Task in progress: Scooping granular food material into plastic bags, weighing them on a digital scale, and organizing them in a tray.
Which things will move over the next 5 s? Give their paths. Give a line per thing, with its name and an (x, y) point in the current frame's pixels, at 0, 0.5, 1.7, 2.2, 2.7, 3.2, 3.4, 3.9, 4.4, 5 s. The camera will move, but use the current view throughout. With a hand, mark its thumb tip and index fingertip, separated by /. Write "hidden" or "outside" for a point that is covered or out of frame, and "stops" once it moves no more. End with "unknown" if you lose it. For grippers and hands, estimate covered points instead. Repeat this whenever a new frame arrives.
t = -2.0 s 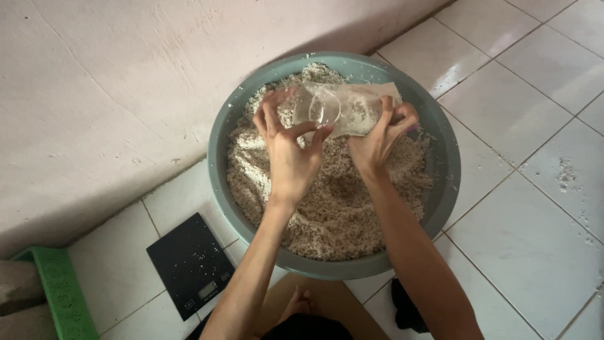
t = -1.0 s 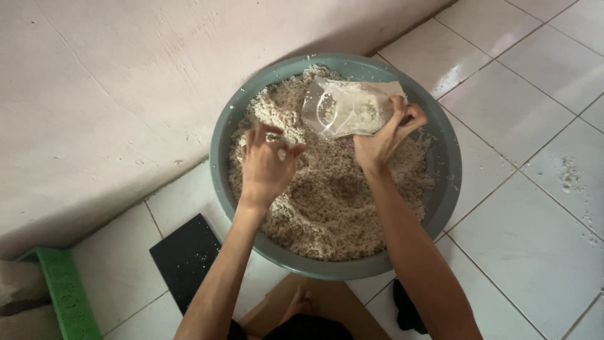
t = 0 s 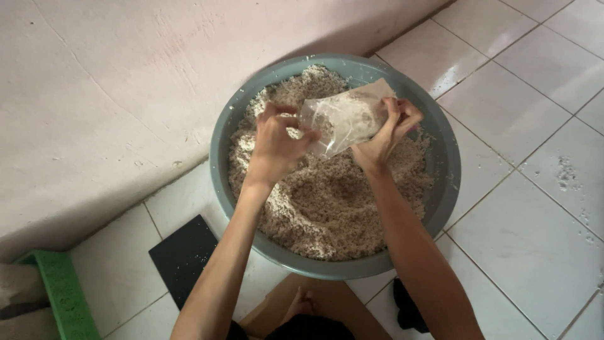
clear zip pouch of grains: (349, 118) (339, 122) (344, 115) (338, 122) (336, 123) (333, 122) (332, 120) (331, 125) (333, 121) (319, 134)
left hand: (322, 136)/(311, 136) (310, 107)/(311, 102) (302, 142)/(304, 126) (316, 121)/(313, 94) (303, 89)/(306, 84) (306, 102)/(305, 78) (305, 102)/(302, 75) (298, 168)/(298, 154) (307, 158)/(298, 129) (273, 162)/(274, 148)
right hand: (336, 119)/(381, 98) (345, 114)/(366, 92) (348, 108)/(368, 94) (332, 123)/(359, 93) (332, 125)/(351, 95) (335, 126)/(352, 96) (335, 124)/(357, 95) (332, 122)/(352, 102) (312, 166)/(342, 110) (298, 166)/(311, 128)

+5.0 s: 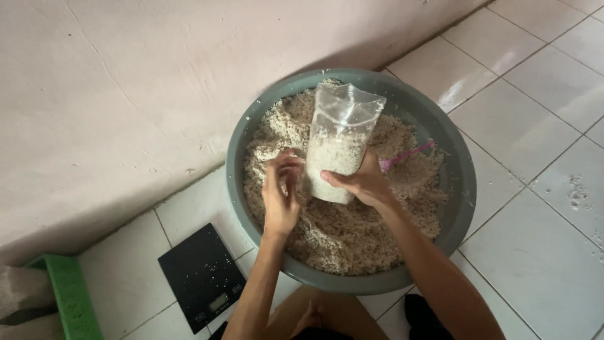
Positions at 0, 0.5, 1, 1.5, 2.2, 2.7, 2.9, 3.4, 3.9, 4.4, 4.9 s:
clear zip pouch of grains: (340, 144) (350, 136) (356, 136) (360, 129) (208, 216) (193, 305) (190, 303) (186, 298) (186, 298) (177, 299) (177, 299)
left hand: (296, 170)/(297, 156) (311, 179)/(303, 156) (303, 178)/(302, 158) (291, 168)/(283, 149) (168, 271)/(167, 242) outside/(166, 312) (167, 339)/(164, 312) (163, 336)/(167, 312) outside/(156, 320) outside/(158, 321) (162, 329)/(162, 317)
right hand: (319, 175)/(332, 139) (311, 144)/(344, 131) (333, 167)/(354, 136) (335, 161)/(348, 135) (208, 267)/(214, 221) (187, 336)/(192, 298) (187, 334)/(196, 296) (196, 331)/(206, 297) (221, 289)/(220, 269) (218, 287)/(216, 286) (237, 290)/(233, 283)

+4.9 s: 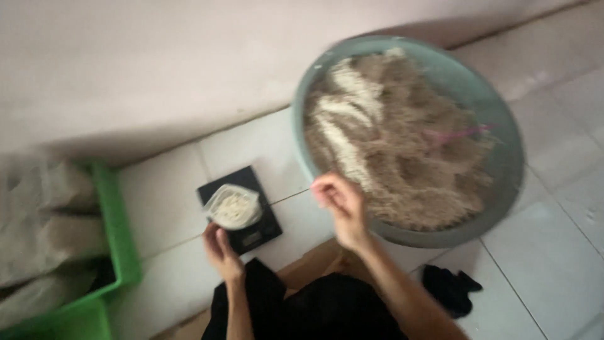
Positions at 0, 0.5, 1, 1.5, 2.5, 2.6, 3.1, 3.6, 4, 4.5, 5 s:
pink plastic scoop: (448, 137) (434, 139) (438, 145) (420, 154) (254, 170) (246, 174) (243, 188) (239, 194) stops
right hand: (317, 193)/(312, 187) (447, 139)/(453, 143) (471, 144)/(472, 155) (452, 156)/(451, 163) (275, 154)/(289, 154) (265, 155)/(280, 155) (256, 166)/(272, 165) (257, 176)/(266, 175) (263, 177)/(268, 177) (269, 176)/(265, 178) (282, 176)/(271, 181)

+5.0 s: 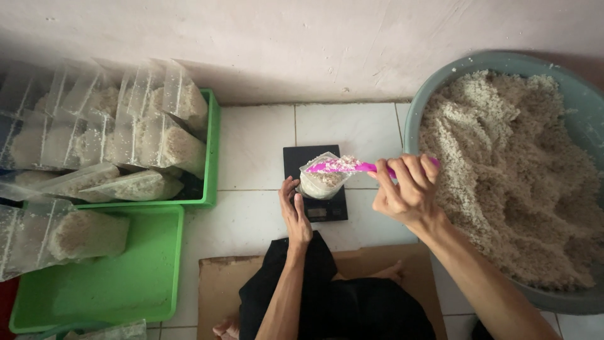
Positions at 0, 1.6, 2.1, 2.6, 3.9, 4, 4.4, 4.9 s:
pink plastic scoop: (347, 166) (494, 183) (564, 206) (551, 221) stops
left hand: (298, 193)/(292, 177) (297, 195)/(284, 184) (373, 209)/(374, 207) (581, 179)/(571, 157) outside (590, 197)/outside (357, 225)/(346, 208) (322, 190)/(315, 161)
right hand: (396, 166)/(380, 167) (528, 193)/(550, 199) outside (602, 176)/(587, 143) outside outside (372, 201)/(374, 180) (335, 204)/(356, 176)

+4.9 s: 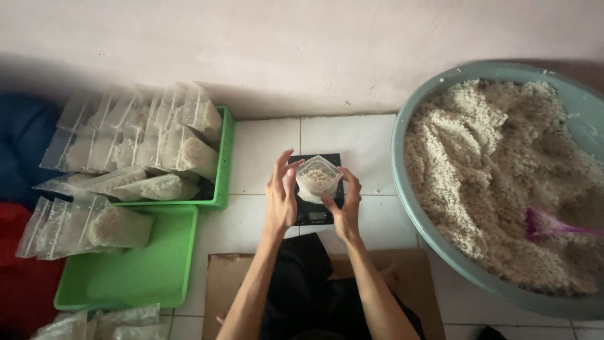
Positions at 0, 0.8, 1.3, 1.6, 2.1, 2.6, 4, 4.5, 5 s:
clear zip pouch of grains: (317, 178) (313, 179) (314, 179) (314, 180) (316, 183) (312, 179) (315, 191) stops
left hand: (291, 170)/(292, 149) (296, 161)/(295, 143) (299, 159)/(317, 142) (306, 157)/(319, 143) (313, 167)/(317, 163) (296, 156)/(309, 152) (295, 185)/(302, 183) (301, 180)/(299, 184) (299, 184)/(301, 184)
right hand: (318, 193)/(340, 168) (325, 200)/(332, 174) (324, 200)/(333, 178) (325, 200)/(332, 178) (327, 200)/(333, 178) (328, 195)/(332, 179) (330, 180)/(332, 182) (328, 180)/(329, 184) (328, 182)/(330, 187)

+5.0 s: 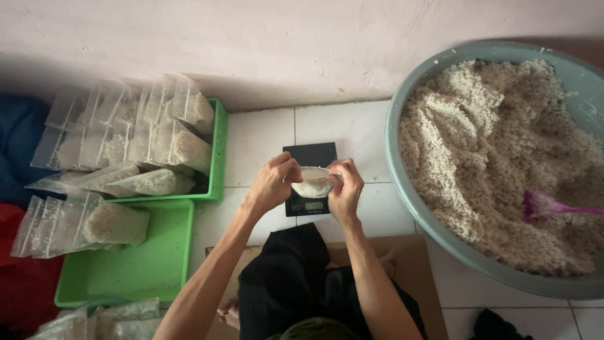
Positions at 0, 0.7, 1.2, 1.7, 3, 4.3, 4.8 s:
left hand: (296, 175)/(299, 174) (306, 176)/(305, 169) (309, 173)/(311, 169) (319, 175)/(322, 170) (296, 169)/(301, 162) (304, 210)/(298, 172) (316, 206)/(307, 173)
right hand: (325, 171)/(327, 176) (326, 174)/(329, 172) (327, 171)/(332, 169) (330, 171)/(331, 170) (330, 168)/(334, 168) (355, 165)/(347, 173) (351, 164)/(346, 170)

